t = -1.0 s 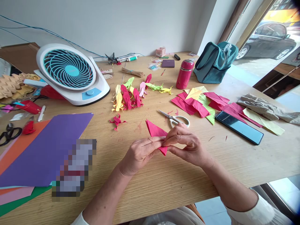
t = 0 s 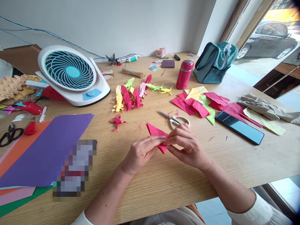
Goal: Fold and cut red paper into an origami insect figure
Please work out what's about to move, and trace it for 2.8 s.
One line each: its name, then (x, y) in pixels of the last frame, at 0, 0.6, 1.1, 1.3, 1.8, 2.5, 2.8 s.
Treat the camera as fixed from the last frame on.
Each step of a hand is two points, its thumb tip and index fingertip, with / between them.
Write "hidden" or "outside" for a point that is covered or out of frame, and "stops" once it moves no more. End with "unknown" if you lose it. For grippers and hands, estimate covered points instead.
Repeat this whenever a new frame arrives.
right hand: (167, 145)/(165, 146) (167, 148)/(165, 149) (166, 150)/(164, 153) (164, 151)/(160, 149) (164, 153)/(162, 155) (164, 155)/(164, 158) (165, 156)/(163, 158)

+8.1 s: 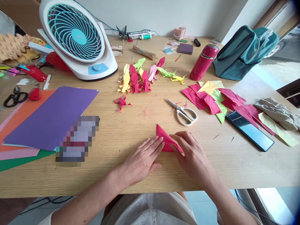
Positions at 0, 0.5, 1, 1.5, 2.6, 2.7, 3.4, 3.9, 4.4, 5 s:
left hand: (160, 164)/(166, 145) (163, 178)/(166, 147) (182, 186)/(183, 150) (177, 184)/(175, 148) (192, 186)/(179, 147) (188, 184)/(176, 146) (183, 181)/(168, 145) (175, 179)/(161, 144) (154, 173)/(149, 146) (143, 180)/(139, 145)
right hand: (173, 146)/(167, 136) (185, 165)/(183, 145) (184, 165)/(177, 151) (185, 164)/(178, 150) (185, 165)/(178, 152) (185, 165)/(179, 151) (185, 164)/(178, 151) stops

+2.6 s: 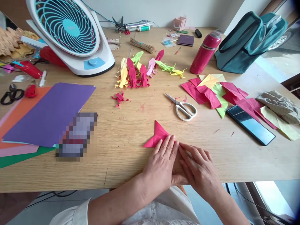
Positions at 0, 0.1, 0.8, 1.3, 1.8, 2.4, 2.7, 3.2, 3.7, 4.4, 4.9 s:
red folded origami paper: (160, 137) (160, 136) (161, 138) (160, 140) (159, 140) (158, 139) (159, 139) (159, 139) (159, 140) (160, 139) (169, 137)
left hand: (190, 180)/(178, 142) (187, 178)/(175, 141) (182, 176)/(167, 140) (174, 173)/(159, 140) (153, 167)/(147, 141) (142, 175)/(137, 140) (172, 187)/(169, 143) (169, 181)/(167, 145) (155, 167)/(150, 141) (153, 149)/(152, 134) (162, 141)/(160, 134)
right hand: (184, 159)/(177, 147) (184, 159)/(178, 146) (184, 159)/(177, 146) (184, 158)/(177, 147) (184, 158)/(176, 147) (184, 159)/(175, 146) (184, 159)/(176, 148) (184, 159)/(176, 147) (183, 160)/(176, 148) (184, 161)/(178, 148) (186, 159)/(184, 142)

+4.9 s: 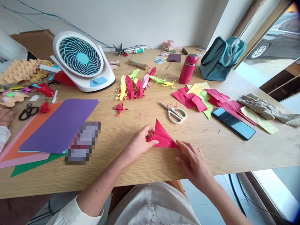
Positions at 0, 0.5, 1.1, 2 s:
red folded origami paper: (162, 137) (158, 131) (155, 130) (154, 131)
left hand: (157, 142)/(155, 136) (152, 125)/(149, 121) (140, 116)/(141, 118) (142, 121)/(133, 130)
right hand: (178, 155)/(175, 141) (155, 138)/(159, 140) (154, 136)/(157, 139) (154, 137)/(157, 142)

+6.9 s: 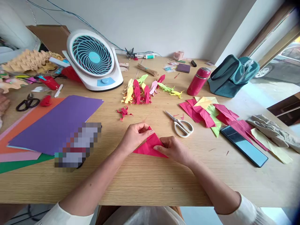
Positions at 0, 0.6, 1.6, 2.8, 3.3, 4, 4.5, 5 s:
red folded origami paper: (150, 145) (154, 139) (157, 134) (155, 127) (152, 128) (152, 135) (153, 136) (147, 151)
left hand: (155, 130)/(151, 133) (144, 122)/(149, 128) (150, 128)/(146, 134) (156, 136)/(154, 119) (151, 138)/(156, 129) (158, 138)/(156, 132) (156, 139)/(153, 137) (146, 146)/(149, 145)
right hand: (155, 148)/(166, 150) (155, 142)/(162, 148) (161, 135)/(159, 137) (162, 138)/(158, 132) (156, 147)/(149, 135) (164, 140)/(163, 126) (159, 143)/(152, 136) (160, 145)/(155, 145)

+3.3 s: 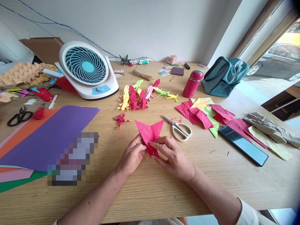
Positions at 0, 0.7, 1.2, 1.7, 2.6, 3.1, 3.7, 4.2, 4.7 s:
red folded origami paper: (150, 135) (150, 142) (152, 143) (147, 159) (149, 161) (149, 163) stops
left hand: (150, 146)/(154, 136) (156, 145)/(154, 138) (154, 145)/(152, 144) (145, 154)/(148, 152) (150, 154)/(154, 155) (150, 156)/(155, 157) (151, 153)/(150, 157) (149, 157)/(146, 160) (147, 163)/(152, 167)
right hand: (155, 154)/(147, 142) (163, 146)/(160, 132) (158, 150)/(151, 143) (159, 151)/(155, 152) (161, 155)/(159, 159) (162, 157)/(157, 160) (157, 155)/(159, 160) (157, 178)/(153, 171) (172, 167)/(161, 165)

